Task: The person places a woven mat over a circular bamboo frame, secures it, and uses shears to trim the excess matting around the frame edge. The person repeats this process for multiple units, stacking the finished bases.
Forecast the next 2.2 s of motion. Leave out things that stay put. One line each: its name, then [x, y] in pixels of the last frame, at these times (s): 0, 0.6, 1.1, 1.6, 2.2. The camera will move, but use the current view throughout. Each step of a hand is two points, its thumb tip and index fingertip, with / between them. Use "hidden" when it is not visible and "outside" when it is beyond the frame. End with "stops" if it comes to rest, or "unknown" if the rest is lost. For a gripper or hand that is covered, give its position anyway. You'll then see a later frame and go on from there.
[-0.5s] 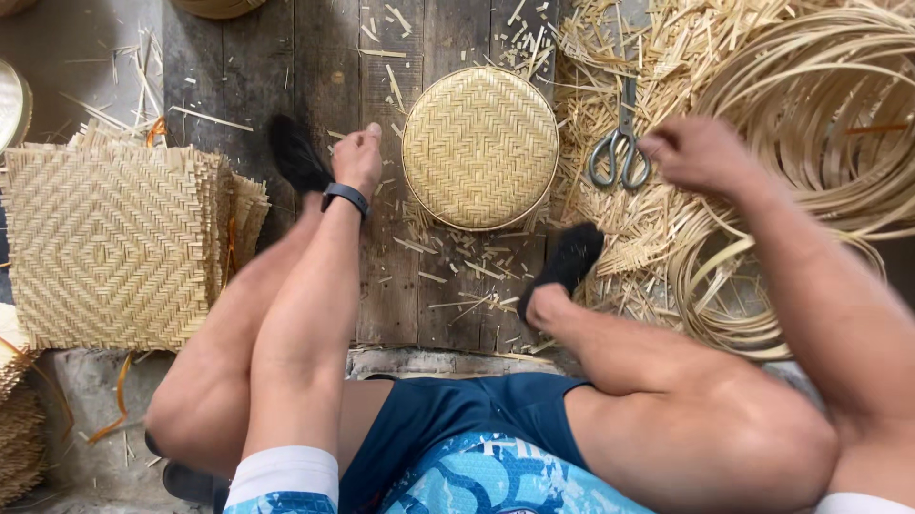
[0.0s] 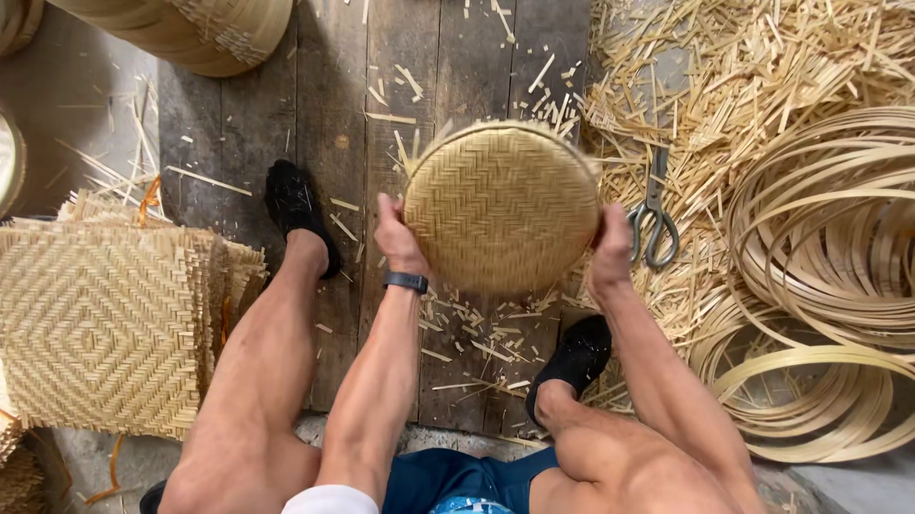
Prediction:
round wooden form covered with woven bamboo mat: [502, 208] [502, 234] [509, 244] [504, 253] [505, 230]
metal shears: [653, 208] [653, 208] [653, 208] [641, 212] [604, 272]
left hand: [382, 197]/[406, 203] [475, 236]/[429, 222] [489, 270]/[473, 229] [544, 237]/[482, 213] [546, 257]/[531, 206]
right hand: [615, 203]/[592, 227] [542, 219]/[559, 181] [512, 242]/[509, 199] [627, 243]/[654, 232] [601, 289]/[625, 283]

